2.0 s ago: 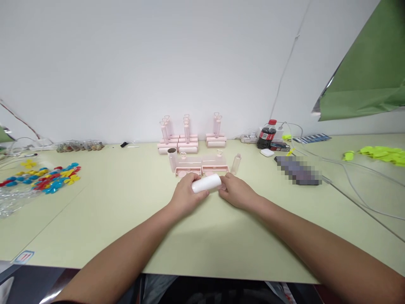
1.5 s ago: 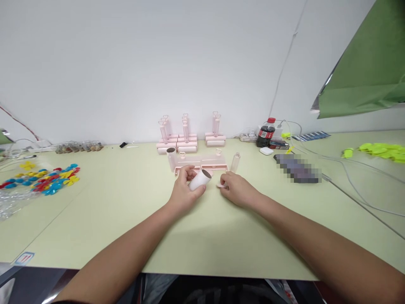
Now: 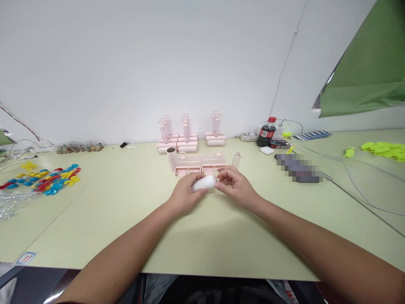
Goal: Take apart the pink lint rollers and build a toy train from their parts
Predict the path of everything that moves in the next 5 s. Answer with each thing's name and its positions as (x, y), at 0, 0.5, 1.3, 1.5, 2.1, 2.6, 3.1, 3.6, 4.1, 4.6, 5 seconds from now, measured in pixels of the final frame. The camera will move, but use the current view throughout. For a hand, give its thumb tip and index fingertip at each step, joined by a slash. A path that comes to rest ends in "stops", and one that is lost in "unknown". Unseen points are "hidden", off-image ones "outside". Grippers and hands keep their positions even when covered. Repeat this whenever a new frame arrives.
white lint roll: (204, 183) (199, 182) (205, 192) (206, 197) (202, 183) (204, 187) (203, 183) (197, 177) (194, 174) (192, 176) (196, 183)
pink round end cap: hidden hidden hidden (217, 185) (219, 177) (214, 180) (213, 178) (200, 166) (195, 161) hidden hidden
pink roller housing: (215, 168) (215, 168) (215, 168) (215, 168) (215, 168) (215, 168) (215, 168) (215, 168) (215, 168) (218, 187) (215, 195)
left hand: (205, 190)/(206, 178) (201, 183)/(195, 163) (204, 189)/(192, 183) (205, 205)/(204, 195) (202, 195)/(203, 183) (204, 198)/(205, 187) (204, 194)/(204, 183) (203, 185)/(194, 165) (201, 181)/(188, 159) (198, 176)/(188, 159) (203, 180)/(196, 167)
right hand: (216, 183)/(219, 179) (220, 182)/(217, 170) (214, 186)/(211, 181) (216, 186)/(214, 184) (219, 181)/(227, 183) (214, 187)/(220, 187) (218, 184)/(225, 178) (223, 181)/(222, 174) (224, 183)/(224, 170) (231, 184)/(234, 187) (226, 183)/(221, 181)

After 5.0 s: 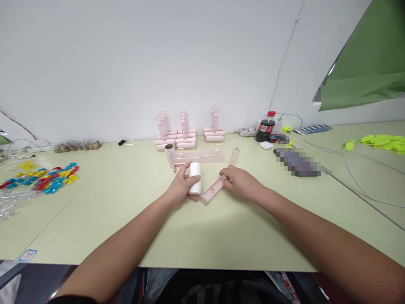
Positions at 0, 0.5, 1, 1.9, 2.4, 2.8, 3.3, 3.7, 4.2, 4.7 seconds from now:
white lint roll: (195, 179) (197, 184) (201, 189) (202, 189) (203, 191) (203, 191) (202, 190) (201, 188) stops
pink roller housing: (213, 191) (207, 203) (210, 203) (204, 201) (204, 199) (205, 197) (204, 197) (204, 194) (206, 190) (206, 190)
left hand: (201, 176)/(194, 163) (204, 181)/(200, 168) (211, 188)/(206, 174) (201, 200)/(211, 176) (214, 203)/(211, 181) (217, 200)/(206, 192) (215, 200)/(204, 191) (213, 197)/(200, 189) (208, 192)/(200, 185) (210, 191)/(200, 184)
right hand: (225, 178)/(220, 177) (215, 187)/(222, 189) (215, 185)/(215, 184) (211, 195)/(210, 190) (212, 190)/(213, 190) (210, 191)/(217, 190) (206, 193)/(214, 190) (207, 195)/(206, 184) (205, 192)/(203, 179) (205, 191)/(203, 181)

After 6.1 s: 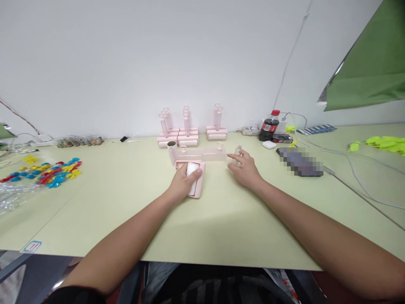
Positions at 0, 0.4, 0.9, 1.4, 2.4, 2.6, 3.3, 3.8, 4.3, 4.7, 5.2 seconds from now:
pink roller housing: (199, 182) (193, 175) (195, 180) (196, 180) (202, 186) (203, 186) (198, 176) (195, 173) (198, 178) (200, 180) (202, 182)
clear roller handle: (238, 155) (216, 169) (214, 184) (214, 184) (220, 190) (221, 190) (216, 175) (215, 168) (219, 178) (221, 179) (223, 179)
pink handle cap with loop: (220, 146) (220, 146) (220, 146) (220, 146) (220, 146) (220, 146) (220, 144) (234, 166) (239, 177) (242, 178) (244, 178)
left hand: (201, 169)/(198, 171) (192, 161)/(196, 166) (196, 166)/(196, 170) (197, 167)/(195, 170) (207, 172)/(202, 173) (209, 175)/(202, 172) (201, 169)/(196, 165) (197, 167)/(194, 165) (202, 172)/(199, 169) (203, 173)/(199, 170) (205, 174)/(200, 172)
right hand: (229, 164)/(227, 157) (220, 181)/(211, 178) (217, 191)/(206, 181) (216, 189)/(206, 182) (225, 175)/(219, 167) (228, 171)/(221, 165) (217, 144)/(217, 142) (234, 159)/(238, 166) (234, 164)/(222, 165) (238, 166)/(223, 166) (240, 167)/(228, 166)

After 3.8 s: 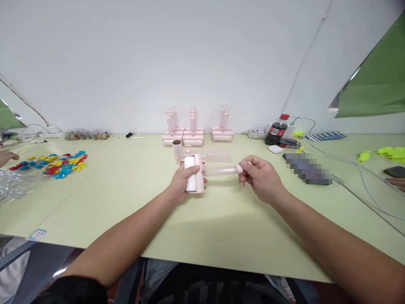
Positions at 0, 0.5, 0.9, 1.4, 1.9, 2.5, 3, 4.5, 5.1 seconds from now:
white lint roll: (190, 173) (194, 178) (195, 179) (197, 182) (196, 183) (218, 172) (213, 177) stops
pink roller housing: (199, 173) (203, 178) (204, 181) (206, 183) (206, 183) (224, 178) (221, 181) stops
clear roller handle: (221, 170) (225, 180) (228, 181) (229, 181) (230, 183) (243, 191) (239, 192) (231, 190) (230, 190)
pink handle cap with loop: (241, 169) (246, 180) (249, 181) (251, 181) (251, 183) (267, 204) (267, 206) (258, 208) (258, 208)
translucent roller cover: (218, 157) (218, 157) (218, 157) (218, 157) (218, 157) (218, 157) (221, 155) (204, 171) (211, 176)
left hand: (202, 167)/(199, 165) (207, 172)/(203, 169) (208, 173)/(204, 171) (210, 175)/(205, 172) (211, 176)/(204, 172) (233, 168)/(224, 163) (219, 164)/(222, 151) (205, 177)/(201, 164) (213, 184)/(209, 167)
right hand: (241, 162)/(245, 169) (241, 167)/(228, 166) (245, 169)/(228, 168) (247, 170)/(234, 168) (243, 176)/(235, 171) (235, 193)/(230, 192) (229, 198)/(237, 200) (223, 197)/(234, 199) (222, 197)/(234, 200)

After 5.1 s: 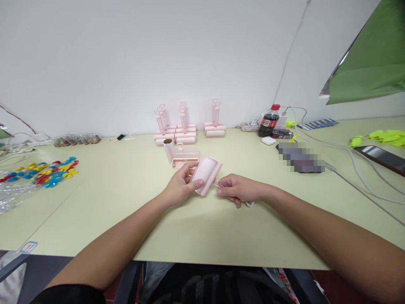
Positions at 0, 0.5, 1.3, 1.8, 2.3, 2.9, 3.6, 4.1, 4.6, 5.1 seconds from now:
pink roller housing: (211, 178) (211, 174) (212, 140) stops
clear roller handle: (221, 187) (226, 183) (215, 137) (214, 120) stops
pink handle cap with loop: (249, 203) (250, 203) (217, 135) (215, 106) stops
translucent roller cover: (203, 173) (203, 170) (212, 137) stops
white lint roll: (169, 149) (169, 149) (169, 149) (169, 149) (169, 149) (169, 149) (168, 149) (168, 140) (237, 168) (230, 179)
left hand: (205, 181)/(201, 164) (201, 175)/(189, 156) (202, 176)/(199, 171) (204, 180)/(203, 178) (203, 178)/(201, 178) (202, 180)/(202, 179) (169, 147)/(162, 136) (169, 139)/(164, 127) (216, 188)/(214, 178) (197, 180)/(194, 180)
right hand: (216, 193)/(228, 195) (216, 187)/(219, 183) (215, 134)/(215, 137) (226, 112)/(222, 122) (224, 123)/(223, 128) (227, 125)/(223, 131) (222, 167)/(226, 153) (220, 175)/(221, 160) (231, 157)/(230, 157) (219, 179)/(222, 175)

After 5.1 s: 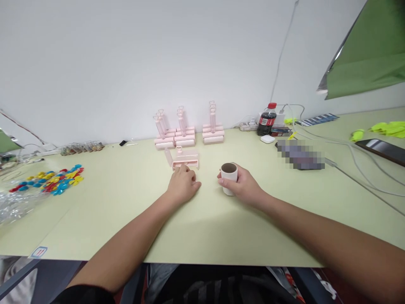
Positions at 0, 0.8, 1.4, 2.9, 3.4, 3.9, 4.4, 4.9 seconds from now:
white lint roll: (229, 179) (223, 183) (220, 188) (226, 188) (226, 188) (222, 183) (227, 170) (226, 180)
pink round end cap: (191, 169) (197, 174) (213, 179) (219, 176) (218, 175) (229, 167) hidden hidden
pink round end cap: (178, 168) (178, 168) (178, 168) (183, 170) (194, 180) (192, 185) stops
left hand: (198, 181)/(195, 182) (199, 172)/(204, 171) (209, 182)/(210, 179) (190, 181)/(185, 174) (192, 185)/(191, 186) (196, 190)/(193, 185) (195, 189)/(193, 185) (198, 188)/(196, 183)
right hand: (218, 179)/(222, 175) (214, 192)/(217, 185) (212, 198)/(211, 188) (214, 187)/(215, 178) (216, 185)/(215, 176) (225, 172)/(224, 166) (233, 167)/(226, 168) (232, 178)/(218, 175)

